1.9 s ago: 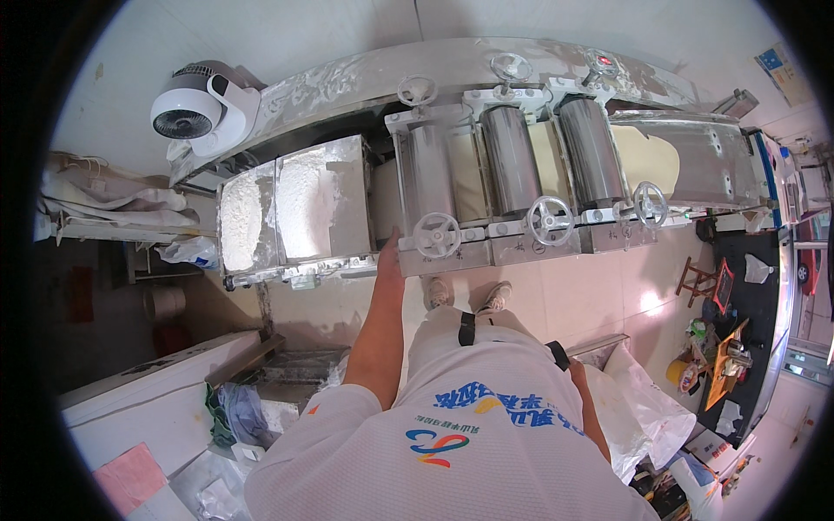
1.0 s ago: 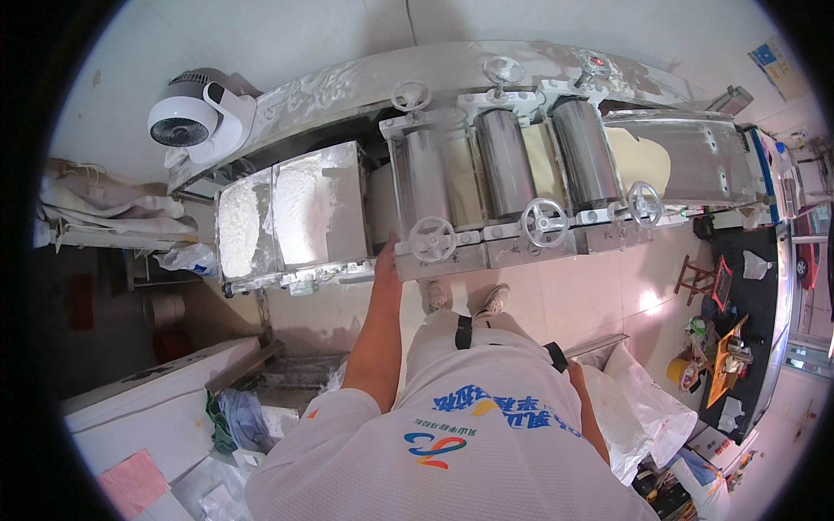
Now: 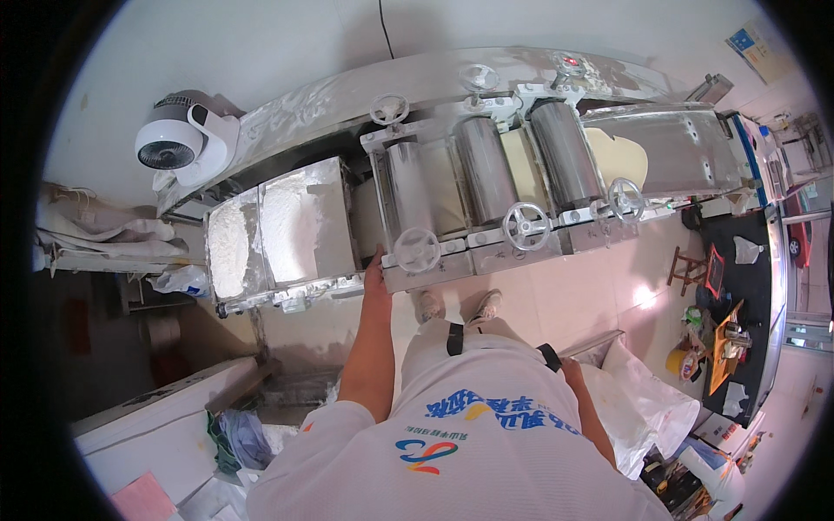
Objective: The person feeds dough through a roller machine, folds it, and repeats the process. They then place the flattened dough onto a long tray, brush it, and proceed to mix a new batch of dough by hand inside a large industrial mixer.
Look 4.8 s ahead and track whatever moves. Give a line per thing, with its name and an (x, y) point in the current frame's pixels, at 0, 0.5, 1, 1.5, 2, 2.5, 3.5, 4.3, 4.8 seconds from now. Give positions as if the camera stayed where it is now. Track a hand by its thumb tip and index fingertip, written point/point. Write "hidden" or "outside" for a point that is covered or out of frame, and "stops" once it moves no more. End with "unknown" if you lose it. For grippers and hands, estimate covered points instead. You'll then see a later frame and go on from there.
left hand: (379, 245)/(395, 246) (373, 247)/(388, 249) (371, 249)/(391, 246) (376, 252)/(389, 244) (371, 248)/(389, 247) (372, 248)/(392, 245) (379, 245)/(392, 245) (424, 378)/(426, 377) (426, 381)/(425, 382)
right hand: (554, 366)/(554, 362) (554, 365)/(552, 361) (550, 371)/(548, 362) (548, 367)/(546, 365) (545, 371)/(547, 366) (545, 369)/(547, 366) (545, 366)/(545, 363) (473, 362)/(473, 342) (464, 372)/(463, 358)

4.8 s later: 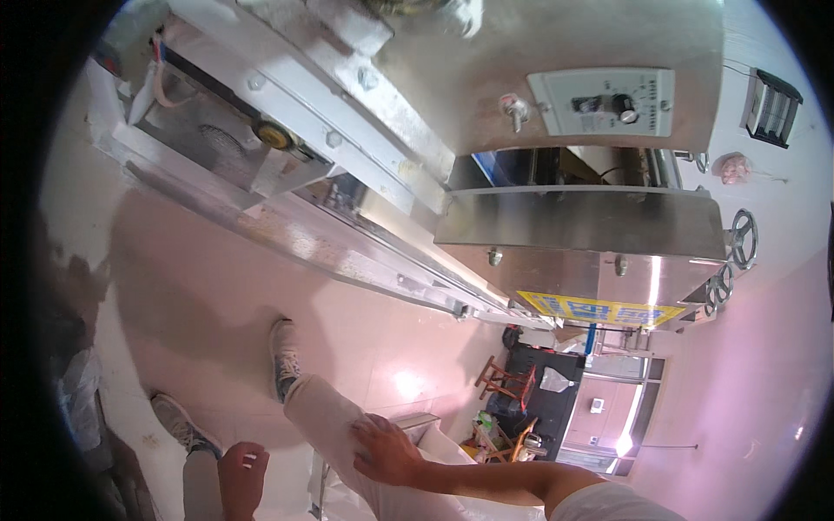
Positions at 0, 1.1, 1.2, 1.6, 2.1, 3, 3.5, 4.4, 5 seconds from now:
left hand: (268, 456)/(260, 453) (281, 478)/(267, 468) (284, 480)/(268, 469) (284, 484)/(266, 472) (276, 485)/(265, 481) outside/(319, 514) (249, 402)/(238, 414) (365, 459)/(343, 465) (354, 447)/(323, 467)
right hand: (361, 455)/(357, 429) (365, 457)/(359, 432) (365, 458)/(359, 433) (365, 458)/(361, 433) (357, 457)/(355, 441) (428, 427)/(425, 425) (445, 461)/(437, 455) (506, 421)/(497, 420) (494, 426)/(488, 425)

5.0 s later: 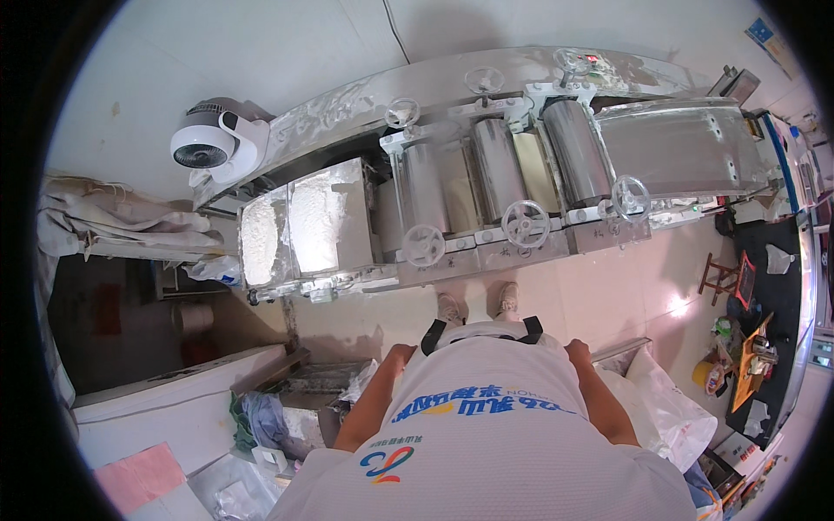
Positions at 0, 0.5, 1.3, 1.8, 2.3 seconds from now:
left hand: (422, 351)/(417, 359) (422, 353)/(419, 363) (428, 352)/(429, 360) (421, 362)/(424, 366) (335, 307)/(338, 309)
right hand: (564, 349)/(570, 348) (566, 347)/(570, 347) (569, 340)/(575, 340) (570, 330)/(574, 331) (540, 344)/(548, 345)

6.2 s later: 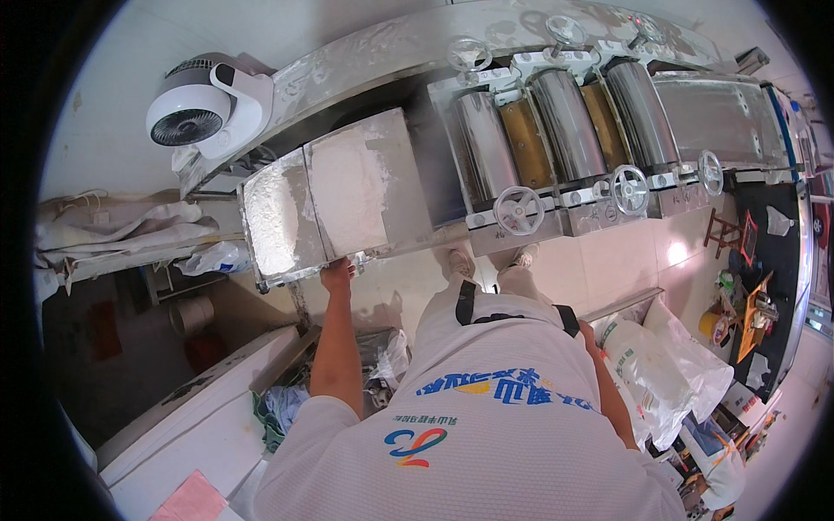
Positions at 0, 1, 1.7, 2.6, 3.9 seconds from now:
left hand: (345, 256)/(345, 259) (340, 256)/(341, 260) (394, 287)/(394, 289) (729, 70)/(721, 73) (584, 14)/(576, 11)

